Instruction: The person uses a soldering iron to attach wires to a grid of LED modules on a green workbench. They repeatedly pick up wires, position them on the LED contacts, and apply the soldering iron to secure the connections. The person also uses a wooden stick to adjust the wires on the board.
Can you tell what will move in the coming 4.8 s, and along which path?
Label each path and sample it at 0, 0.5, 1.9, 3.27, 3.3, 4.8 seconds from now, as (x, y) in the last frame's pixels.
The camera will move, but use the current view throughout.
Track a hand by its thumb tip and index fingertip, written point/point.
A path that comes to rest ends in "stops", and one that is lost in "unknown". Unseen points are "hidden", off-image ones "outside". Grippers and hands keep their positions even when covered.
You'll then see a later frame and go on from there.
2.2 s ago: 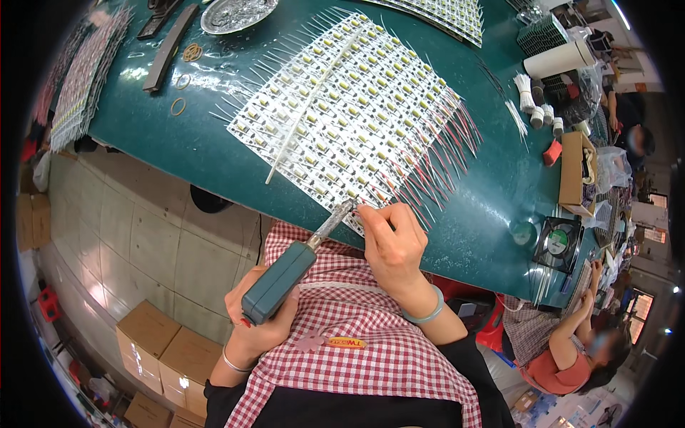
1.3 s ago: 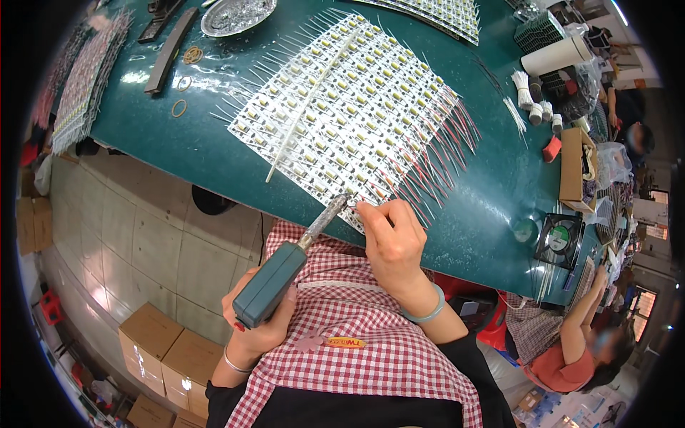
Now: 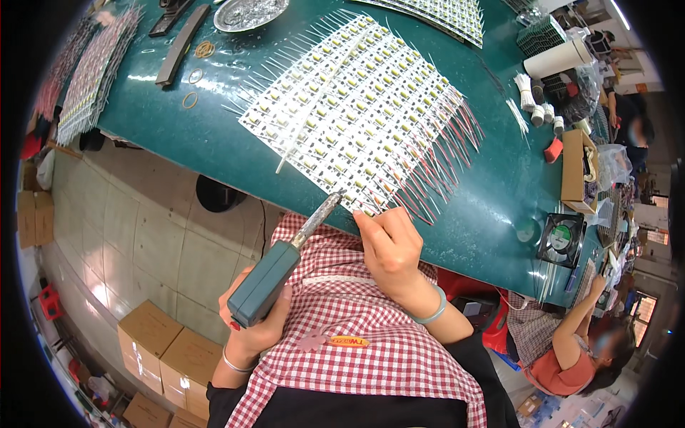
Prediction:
teal soldering iron: (278, 263) (284, 266) (257, 248) (135, 75) (132, 77) (138, 68)
long thin pale stick: (315, 97) (315, 97) (315, 97) (315, 97) (315, 97) (271, 206)
left hand: (284, 291)/(278, 276) (288, 295)/(283, 279) (267, 279)/(255, 264) (139, 83)/(134, 93) (137, 86)/(130, 96) (232, 289)/(235, 296)
right hand: (364, 225)/(359, 214) (364, 220)/(361, 211) (369, 228)/(371, 224) (405, 185)/(406, 140) (401, 193)/(403, 147) (322, 182)/(324, 178)

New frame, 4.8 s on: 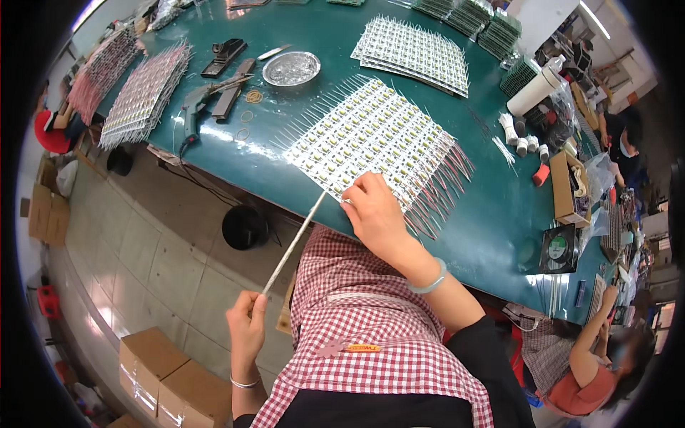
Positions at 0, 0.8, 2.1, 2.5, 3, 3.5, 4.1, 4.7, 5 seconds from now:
long thin pale stick: (303, 228) (307, 245) (352, 192) (365, 176) (378, 164) (392, 179) (390, 169) (387, 173) (386, 175)
left hand: (262, 295)/(263, 303) (270, 303)/(270, 299) (307, 251)/(307, 245) (322, 233)/(323, 224) (331, 214)/(335, 200) (351, 228)/(359, 212) (341, 224)/(350, 203) stops
right hand: (346, 206)/(348, 201) (345, 201)/(351, 194) (393, 212)/(395, 209) (388, 215)/(392, 210) unknown

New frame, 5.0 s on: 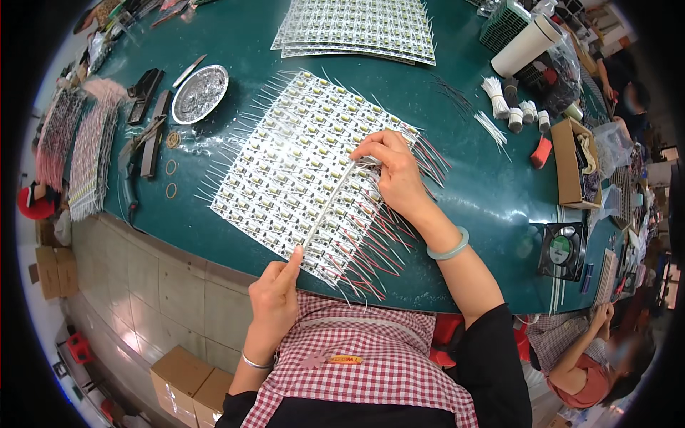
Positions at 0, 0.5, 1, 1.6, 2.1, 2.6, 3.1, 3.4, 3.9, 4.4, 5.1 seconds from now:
long thin pale stick: (329, 204) (333, 203) (341, 195) (342, 191) (337, 197) (284, 206) (299, 199) (315, 197) (319, 188) (324, 178) (324, 170)
left hand: (293, 269)/(299, 246) (292, 277)/(307, 249) (294, 281)/(313, 235) (293, 285)/(313, 228) (301, 286)/(313, 235) (269, 279)/(270, 240) (263, 283)/(272, 252) (275, 280)/(288, 250) (276, 270)/(290, 240) (280, 262)/(294, 230) (282, 267)/(293, 219)
right hand: (385, 162)/(359, 156) (384, 165)/(363, 161) (365, 181)/(353, 178) (375, 192)/(352, 176) (371, 199)/(347, 187) (356, 276)/(336, 257) (371, 227)/(376, 178) (367, 223)/(371, 177) (369, 222)/(369, 178) unknown

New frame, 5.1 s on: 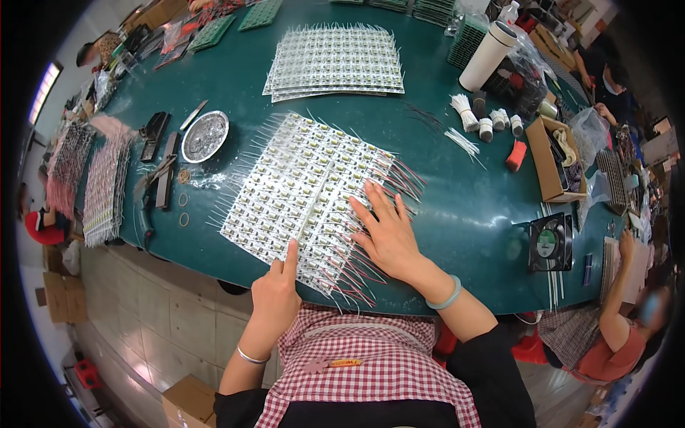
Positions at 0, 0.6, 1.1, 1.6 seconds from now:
long thin pale stick: (316, 197) (325, 184) (342, 154) (368, 150)
left hand: (285, 285)/(292, 241) (292, 270)/(301, 228) (310, 223)/(319, 191) (323, 217)/(336, 186)

